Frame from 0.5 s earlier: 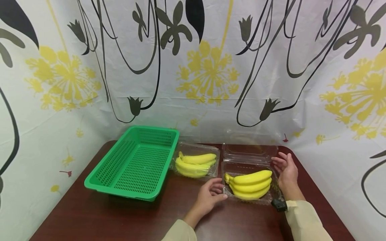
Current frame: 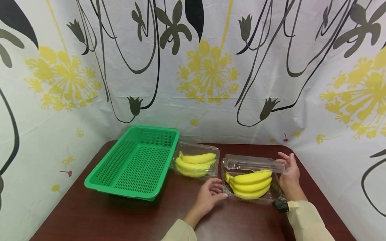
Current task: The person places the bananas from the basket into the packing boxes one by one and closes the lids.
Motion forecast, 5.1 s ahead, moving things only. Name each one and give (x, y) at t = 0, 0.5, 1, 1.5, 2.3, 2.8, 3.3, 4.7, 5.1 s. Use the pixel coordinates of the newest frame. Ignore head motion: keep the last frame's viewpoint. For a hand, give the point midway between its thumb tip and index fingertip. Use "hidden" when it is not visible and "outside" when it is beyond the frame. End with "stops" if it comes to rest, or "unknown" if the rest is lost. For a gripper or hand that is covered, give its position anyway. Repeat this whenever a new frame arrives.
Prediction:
clear plastic clamshell box with bananas: (252, 179) (253, 180) (253, 180) (252, 178) (249, 175) (250, 175) (250, 174) stops
left hand: (228, 188) (227, 189) (229, 183) stops
right hand: (289, 153) (287, 157) (282, 170) (281, 173) (280, 176) stops

